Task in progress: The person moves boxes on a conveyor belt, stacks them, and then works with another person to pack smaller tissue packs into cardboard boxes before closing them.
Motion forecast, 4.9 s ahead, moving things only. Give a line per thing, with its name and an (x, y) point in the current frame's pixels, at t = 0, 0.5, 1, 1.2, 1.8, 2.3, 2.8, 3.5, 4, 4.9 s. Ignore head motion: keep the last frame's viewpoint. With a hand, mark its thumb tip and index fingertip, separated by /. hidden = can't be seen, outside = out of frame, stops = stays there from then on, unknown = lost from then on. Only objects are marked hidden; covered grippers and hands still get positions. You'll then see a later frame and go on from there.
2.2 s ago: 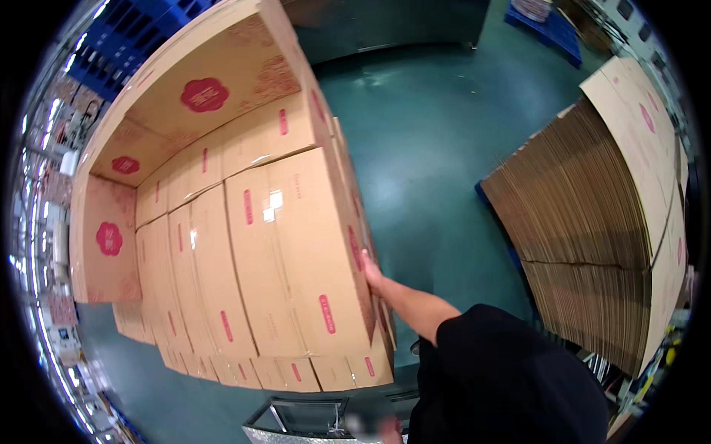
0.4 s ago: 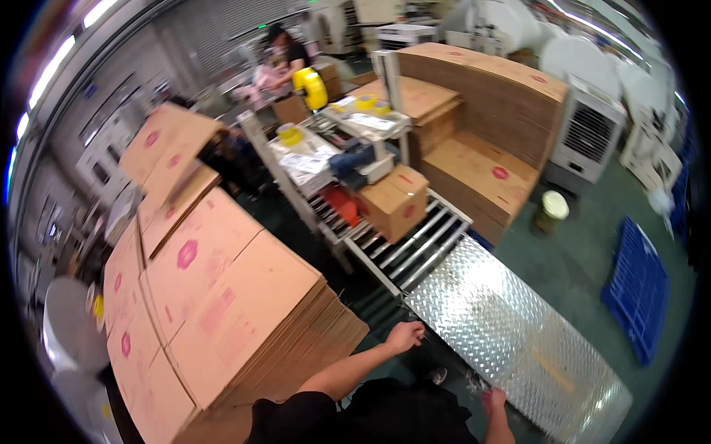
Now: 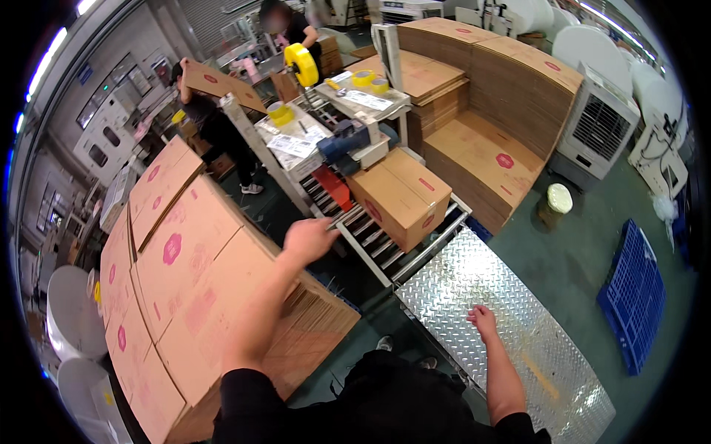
sealed cardboard box with red labels: (400, 196) (400, 196) (444, 204) (462, 230) (476, 247) (512, 297) (541, 316) (527, 319) stops
left hand: (338, 233)/(330, 226) (302, 270)/(294, 264) (418, 246)/(411, 220) (452, 247)/(452, 224) (422, 306)/(440, 283) (453, 294)/(440, 288) (476, 322)/(463, 317) (487, 324)/(473, 324) stops
right hand: (475, 309)/(472, 307) (465, 401)/(463, 403) (482, 366)/(480, 369) (472, 380)/(469, 381) (456, 369)/(452, 373) (481, 336)/(480, 345) (505, 362)/(509, 367) (511, 364)/(512, 370) stops

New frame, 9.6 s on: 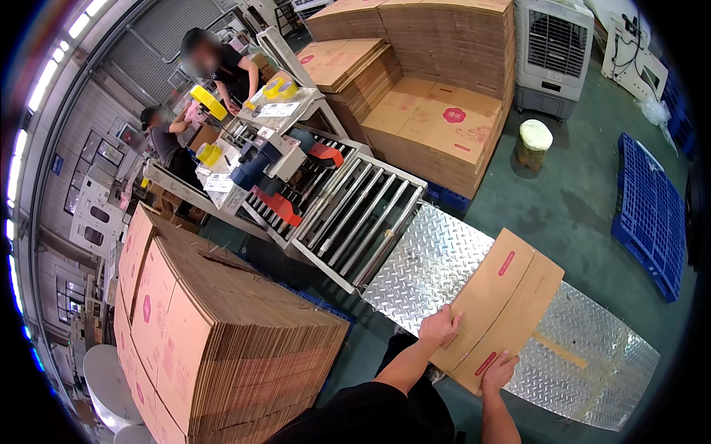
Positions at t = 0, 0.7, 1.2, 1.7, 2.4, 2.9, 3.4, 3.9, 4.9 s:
sealed cardboard box with red labels: (497, 310) (497, 310) (498, 309) (498, 310) (499, 310) (497, 312) (497, 321) (495, 314) (532, 335)
sealed cardboard box with red labels: hidden hidden (313, 176) (313, 176) (313, 176) (313, 176) (345, 132) (458, 253) (515, 322)
left hand: (460, 313)/(445, 314) (460, 313)/(445, 314) (460, 313)/(445, 314) (460, 313)/(445, 315) (460, 314)/(445, 315) (417, 261)/(406, 237) (416, 239)/(411, 213) (388, 252)/(377, 247) (419, 287)/(410, 280)
right hand: (506, 351)/(510, 355) (506, 351)/(510, 355) (507, 351)/(511, 354) (507, 351)/(510, 355) (506, 352)/(514, 355) (510, 357)/(517, 360) (511, 364)/(514, 369) (501, 358)/(506, 366) (528, 365)/(543, 367)

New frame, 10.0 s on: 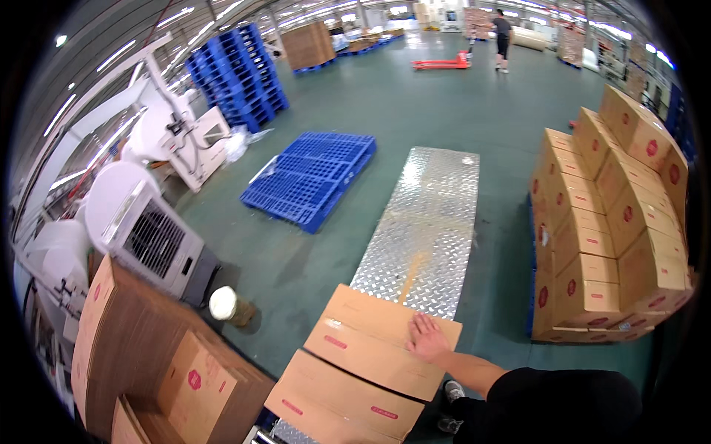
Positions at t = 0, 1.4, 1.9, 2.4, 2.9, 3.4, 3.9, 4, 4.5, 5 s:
left hand: outside (353, 426)/(342, 430) (352, 437)/(344, 443) outside outside outside (315, 426)/(300, 420) (315, 424)/(299, 417) (309, 439)/(287, 435) outside
right hand: (406, 341)/(412, 321) (406, 343)/(411, 324) (407, 345)/(412, 325) (407, 343)/(411, 323) (410, 357)/(415, 337) (409, 374)/(417, 359) (408, 400)/(409, 382) (411, 405)/(412, 387) (415, 409)/(418, 390) (417, 407)/(422, 384)

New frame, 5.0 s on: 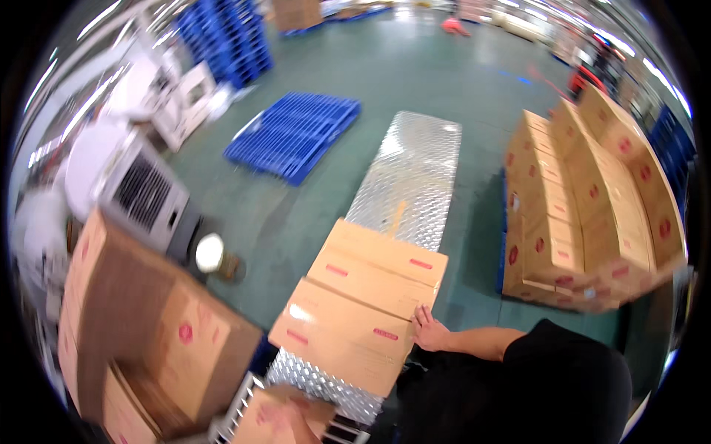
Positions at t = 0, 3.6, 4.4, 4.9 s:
sealed cardboard box with red labels: (378, 268) (674, 267) (651, 274) (659, 245)
sealed cardboard box with red labels: (341, 335) (659, 204) (645, 217) (663, 197)
sealed cardboard box with red labels: (280, 420) (655, 116) (659, 159) (689, 210)
left hand: (306, 385)/(280, 388) (611, 101)/(615, 106) (623, 159)/(621, 165) (638, 187)/(636, 195)

